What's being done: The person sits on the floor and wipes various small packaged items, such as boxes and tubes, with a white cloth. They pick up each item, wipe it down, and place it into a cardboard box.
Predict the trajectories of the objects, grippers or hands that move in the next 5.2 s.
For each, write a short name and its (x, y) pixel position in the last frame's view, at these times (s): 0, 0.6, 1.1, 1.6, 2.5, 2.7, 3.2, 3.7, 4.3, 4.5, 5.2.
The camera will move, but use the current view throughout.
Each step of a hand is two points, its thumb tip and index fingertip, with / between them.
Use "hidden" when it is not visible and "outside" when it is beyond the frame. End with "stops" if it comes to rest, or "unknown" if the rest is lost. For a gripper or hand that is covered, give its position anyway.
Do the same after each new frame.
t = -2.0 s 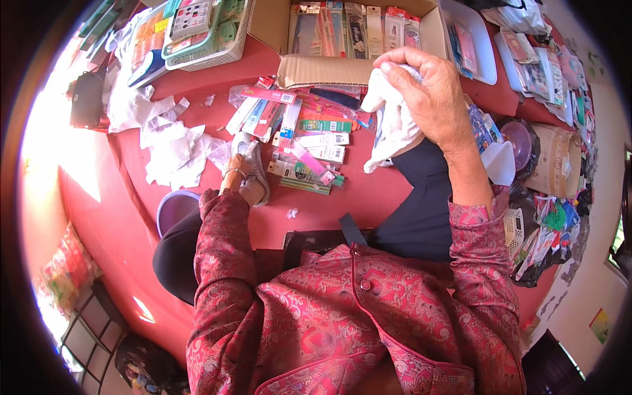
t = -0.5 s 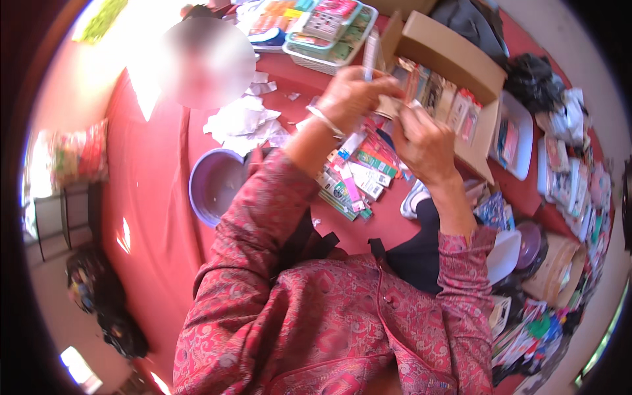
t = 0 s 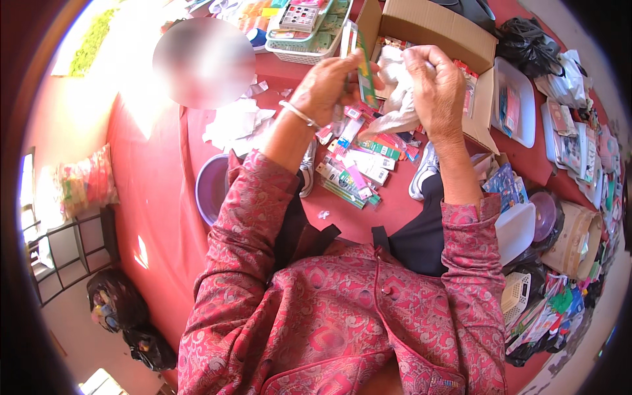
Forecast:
white cloth: (397, 94) (415, 101) (410, 111) (450, 96) (422, 135) (417, 138) (422, 171) (430, 205) (407, 175) (412, 166) (420, 169)
green and yellow ruler: (364, 71) (393, 88) (400, 91) (396, 84) (401, 95) (397, 89) (395, 132) (395, 176) stops
colorful patterned ruler in clear sleeve: (348, 44) (374, 66) (367, 72) (369, 78) (381, 80) (373, 87) (321, 68) (328, 83) (371, 92) (395, 84) (386, 77)
left hand: (360, 52)/(376, 73) (383, 86)/(388, 94) (384, 105)/(383, 101) (389, 99)/(388, 104) (387, 118)/(389, 112) (390, 108)/(386, 110) (337, 73)/(350, 79) (344, 66)/(360, 72) (376, 62)/(404, 75) (390, 71)/(404, 80) (384, 83)/(388, 84)
right hand: (408, 51)/(409, 56) (418, 57)/(415, 71) (409, 62)/(412, 68) (473, 59)/(462, 67) (415, 73)/(409, 98) (405, 87)/(406, 100) (395, 127)/(398, 137) (409, 176)/(416, 178) (375, 138)/(377, 145) (392, 123)/(390, 134) (403, 125)/(403, 139)

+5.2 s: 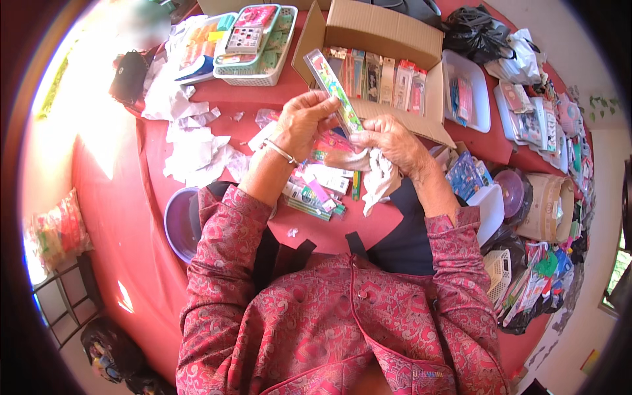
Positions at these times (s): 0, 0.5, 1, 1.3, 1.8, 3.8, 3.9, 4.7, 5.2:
white cloth: (378, 178) (368, 173) (381, 147) (390, 129) (403, 115) (419, 117) (419, 116) (347, 191) (330, 189)
colorful patterned ruler in clear sleeve: (334, 92) (308, 85) (332, 81) (336, 88) (341, 96) (415, 90) (416, 87) hidden hidden
left hand: (333, 98)/(337, 98) (307, 87)/(309, 89) (336, 83)/(345, 74) (333, 85)/(353, 82) (338, 95)/(357, 91) (287, 87)/(297, 82) (286, 87)/(296, 81) (230, 64)/(247, 58) (223, 82)/(238, 72)
right hand: (356, 137)/(358, 151) (344, 120)/(336, 131) (350, 128)/(358, 125) (404, 84)/(401, 96) (403, 72)/(405, 87) (419, 99)/(415, 96) (417, 98)/(415, 97) (332, 179)/(344, 176) (325, 182)/(318, 173)

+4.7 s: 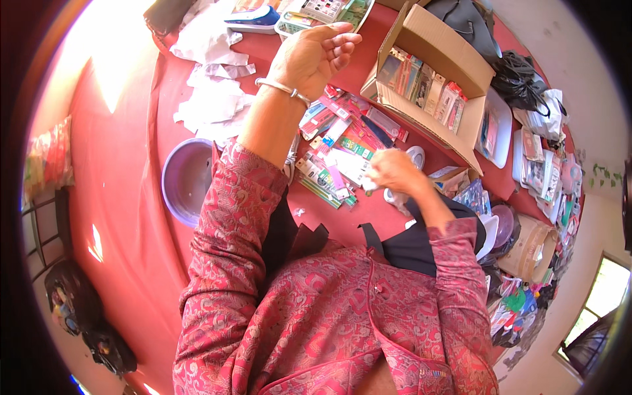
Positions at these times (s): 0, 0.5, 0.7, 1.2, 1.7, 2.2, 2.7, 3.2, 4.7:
white cloth: (380, 188) (350, 180) (329, 170) (341, 170) (372, 184) (368, 178) (356, 205) hidden (339, 174)
white and blue packaged ruler: hidden hidden hidden hidden (365, 147) (348, 170) (331, 194) (338, 193) (338, 193)
left hand: (335, 27)/(349, 28) (324, 40)/(337, 37) (328, 52)/(343, 49) (341, 58)/(354, 58) (347, 58)/(363, 58) (359, 60)/(374, 61) (368, 62)/(376, 62) (354, 68)/(365, 68) (354, 57)/(368, 58)
right hand: (369, 172)/(380, 172) (346, 172)/(341, 161) (325, 156)/(322, 148) (339, 154)/(340, 150) (376, 171)/(373, 169) (374, 166)/(372, 166) (353, 191)/(355, 188) (361, 136)/(361, 135) (340, 160)/(340, 159)

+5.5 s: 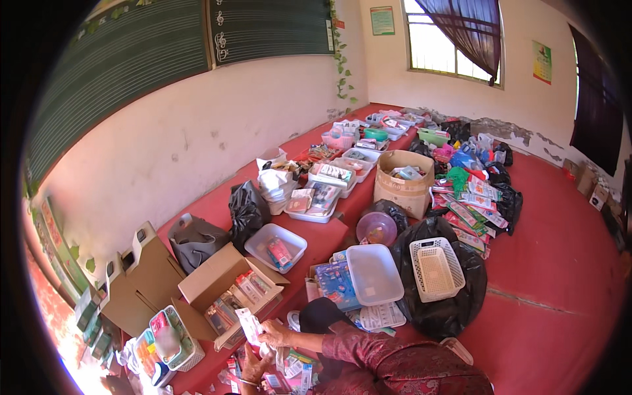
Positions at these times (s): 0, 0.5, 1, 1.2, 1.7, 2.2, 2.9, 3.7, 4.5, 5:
white cloth: (273, 350) (260, 346) (225, 332) (226, 321) (243, 326) (253, 355) (247, 359) (213, 329) (235, 328) (233, 324)
long pink ruler pack: (251, 328) (222, 331) (177, 326) (177, 317) (168, 335) (152, 330) (166, 311) (187, 328) (181, 306) (193, 309)
left hand: (271, 354)/(254, 338) (244, 353)/(243, 343) (209, 333)/(216, 326) (201, 325)/(214, 318) (194, 331)/(196, 322) (183, 330)/(190, 323) (199, 331)/(204, 323) (234, 337)/(234, 328) (221, 337)/(235, 336) (222, 337)/(235, 335)
right hand: (259, 338)/(262, 337) (236, 337)/(238, 334) (202, 320)/(206, 322) (203, 312)/(205, 313) (217, 316)/(231, 324) (229, 354)/(237, 359) (222, 349)/(229, 355) (214, 322)/(211, 317) (208, 313)/(210, 322) (210, 303)/(223, 309)

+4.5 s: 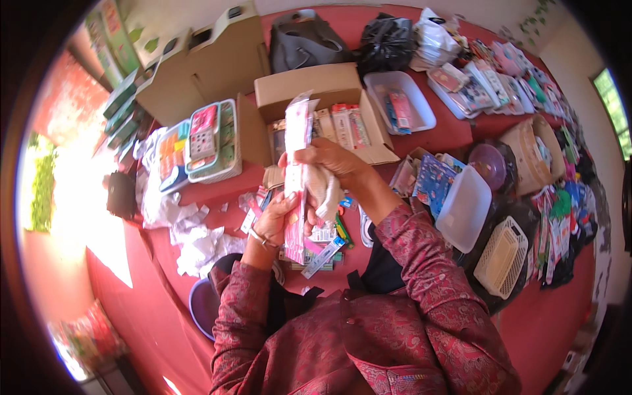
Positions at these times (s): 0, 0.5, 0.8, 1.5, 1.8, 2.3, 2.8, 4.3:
white cloth: (324, 193) (317, 176) (320, 135) (322, 208) (316, 213) (334, 205) (425, 140) (287, 236)
long pink ruler pack: (296, 178) (296, 175) (295, 173) (251, 162) (250, 159) (257, 168) (407, 87) (418, 121)
left hand: (292, 192)/(311, 197) (293, 191)/(310, 192) (282, 175)/(312, 182) (257, 163)/(268, 159) (243, 157)/(257, 151) (233, 160)/(245, 141) (251, 155)/(272, 146) (273, 363)/(273, 345)
right hand: (298, 151)/(287, 161) (304, 132)/(314, 146) (325, 102)/(330, 109) (288, 186)/(298, 175) (290, 189)/(294, 184) (297, 180)/(299, 187) (426, 108)/(422, 115) (283, 239)/(289, 230)

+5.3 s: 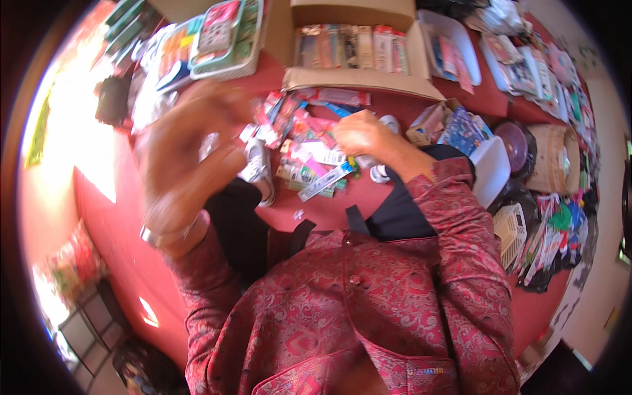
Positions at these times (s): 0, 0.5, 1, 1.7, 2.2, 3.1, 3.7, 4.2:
white cloth: (357, 158) (359, 174) (339, 180) (330, 148) (341, 135) (375, 135) (362, 113) (366, 109)
white and blue packaged ruler: (327, 181) (319, 182) (315, 187) (327, 190) stops
orange ruler: hidden hidden hidden hidden hidden (302, 129) (298, 101) (278, 89)
bunch of pink packaged rulers: hidden hidden hidden (310, 132) (318, 116) (339, 80) (338, 79) (347, 70)
left hand: (242, 162)/(236, 142) (271, 130)/(266, 124) (260, 141)/(257, 136) (262, 152)/(261, 142) (260, 140)/(258, 136) (281, 141)/(271, 126) (293, 94)/(302, 95) (272, 81)/(293, 74)
right hand: (344, 146)/(346, 144) (347, 164)/(346, 160) (331, 173)/(331, 172) (324, 136)/(325, 134) (329, 126)/(333, 119) (347, 115)/(347, 112) (342, 81)/(341, 80) (349, 70)/(350, 71)

